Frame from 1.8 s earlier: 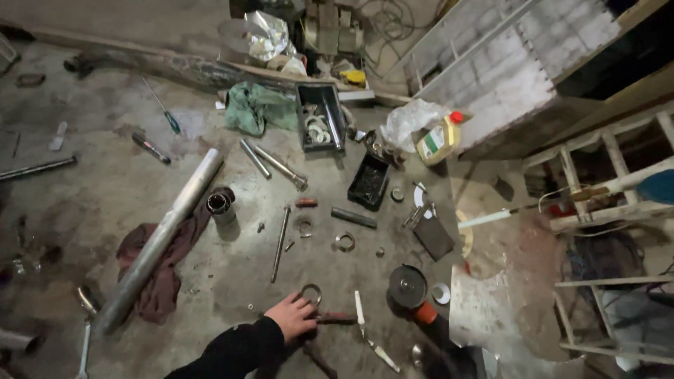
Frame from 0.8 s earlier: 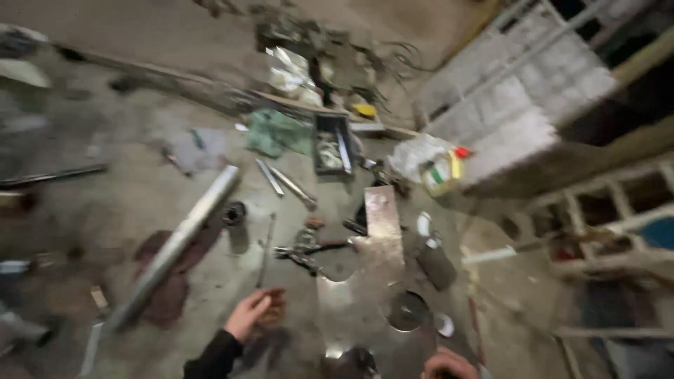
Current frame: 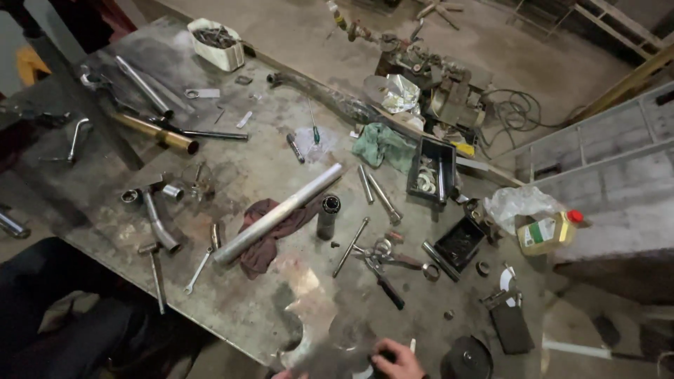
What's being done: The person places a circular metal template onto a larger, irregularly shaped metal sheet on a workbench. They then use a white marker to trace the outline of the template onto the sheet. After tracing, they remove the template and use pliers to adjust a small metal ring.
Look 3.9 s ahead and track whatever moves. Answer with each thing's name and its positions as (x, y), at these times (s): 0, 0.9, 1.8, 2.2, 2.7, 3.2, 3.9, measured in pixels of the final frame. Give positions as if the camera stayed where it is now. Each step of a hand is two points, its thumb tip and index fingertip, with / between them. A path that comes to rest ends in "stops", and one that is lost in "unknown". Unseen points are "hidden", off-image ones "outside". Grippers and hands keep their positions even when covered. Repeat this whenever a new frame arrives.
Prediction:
irregular metal sheet: (321, 332) (293, 340) (286, 332) (286, 332) (296, 330) (294, 335) (296, 327)
white C-shaped ring template: (363, 372) (320, 324) (322, 316) (382, 335) (357, 287) stops
left hand: (310, 363)/(312, 353) (278, 361)/(279, 372) outside/(282, 341) outside/(291, 359) outside/(307, 361) (372, 354)/(358, 339) (373, 347)/(352, 331)
right hand: (375, 358)/(375, 353) (329, 323)/(331, 317) (337, 311)/(340, 304) (395, 330)/(393, 324) (382, 359)/(377, 333) (401, 374)/(396, 357) outside/(433, 371)

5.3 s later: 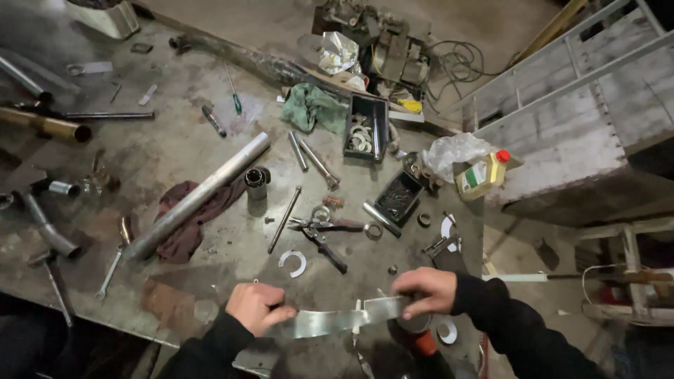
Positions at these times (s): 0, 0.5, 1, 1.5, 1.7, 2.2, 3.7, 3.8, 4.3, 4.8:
irregular metal sheet: (237, 316) (227, 313) (240, 310) (242, 312) (233, 315) (248, 329) (239, 322) stops
white C-shaped ring template: (293, 263) (293, 263) (293, 263) (293, 263) (293, 263) (293, 263) (261, 299) stops
left hand: (294, 313)/(268, 308) (277, 304)/(257, 300) (307, 304)/(279, 304) (305, 295)/(284, 295) (277, 289)/(270, 275) outside outside outside (229, 377)/outside outside/(239, 355)
right hand: (405, 319)/(392, 299) (432, 308)/(408, 304) (418, 303)/(424, 297) (399, 291)/(401, 281) (394, 285)/(396, 279) (398, 286)/(396, 276) (273, 310)/(273, 304) (272, 312)/(272, 304) (282, 296)/(282, 284) (264, 313)/(257, 288)

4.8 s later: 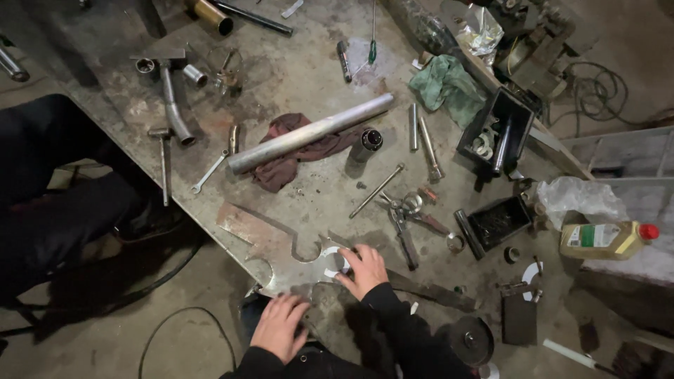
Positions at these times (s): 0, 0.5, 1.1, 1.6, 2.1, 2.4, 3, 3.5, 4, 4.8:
left hand: (304, 331)/(304, 304) (306, 332)/(309, 288) stops
right hand: (339, 276)/(342, 251) (339, 279)/(335, 256) (344, 269)/(346, 247) (347, 278)/(339, 261) (343, 276)/(337, 259) (341, 271)/(340, 254) (333, 271)/(337, 244) (337, 274)/(341, 253) (353, 278)/(349, 258) (359, 288)/(347, 268)

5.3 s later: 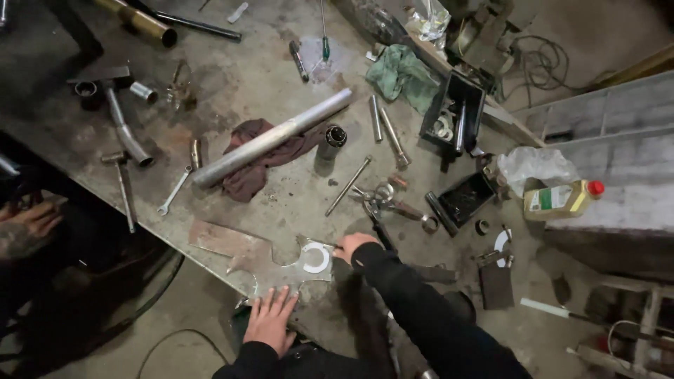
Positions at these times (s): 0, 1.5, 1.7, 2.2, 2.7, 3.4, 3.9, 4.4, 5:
right hand: (333, 251)/(342, 250) (328, 266)/(344, 259) (329, 265)/(347, 259) (321, 267)/(327, 241) (314, 271)/(321, 233) (318, 274)/(324, 236) (318, 274)/(323, 235) (348, 261)/(356, 233) (427, 305)/(432, 300)

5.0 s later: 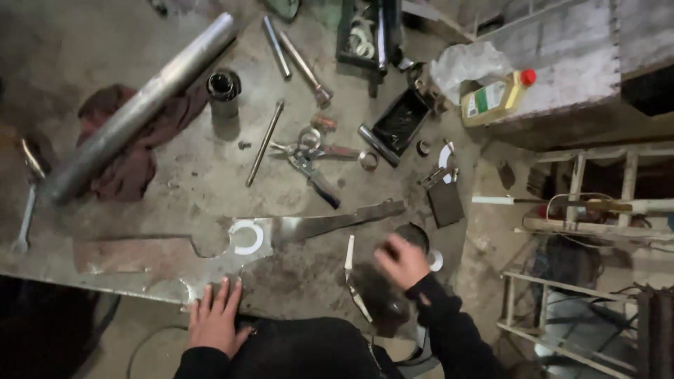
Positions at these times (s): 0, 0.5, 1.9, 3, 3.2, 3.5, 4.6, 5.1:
left hand: (249, 329)/(238, 278) (245, 327)/(236, 281) (253, 249)/(257, 225) stops
right hand: (377, 254)/(381, 247) (300, 254)/(305, 246) (289, 235)/(293, 228) (280, 257)/(264, 239) stops

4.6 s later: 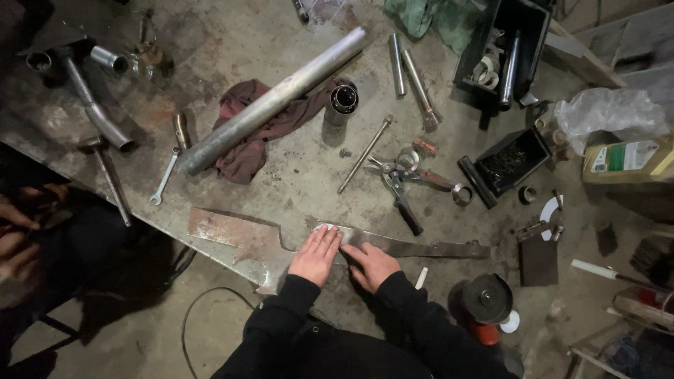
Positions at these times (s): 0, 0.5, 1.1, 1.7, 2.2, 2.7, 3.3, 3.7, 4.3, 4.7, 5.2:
white marker: (421, 278) (421, 278) (418, 284) (414, 281) (362, 232) stops
right hand: (353, 269)/(343, 245) (352, 267)/(343, 245) (417, 284)/(423, 277) (407, 293)/(412, 288) (350, 234)/(355, 227) stops

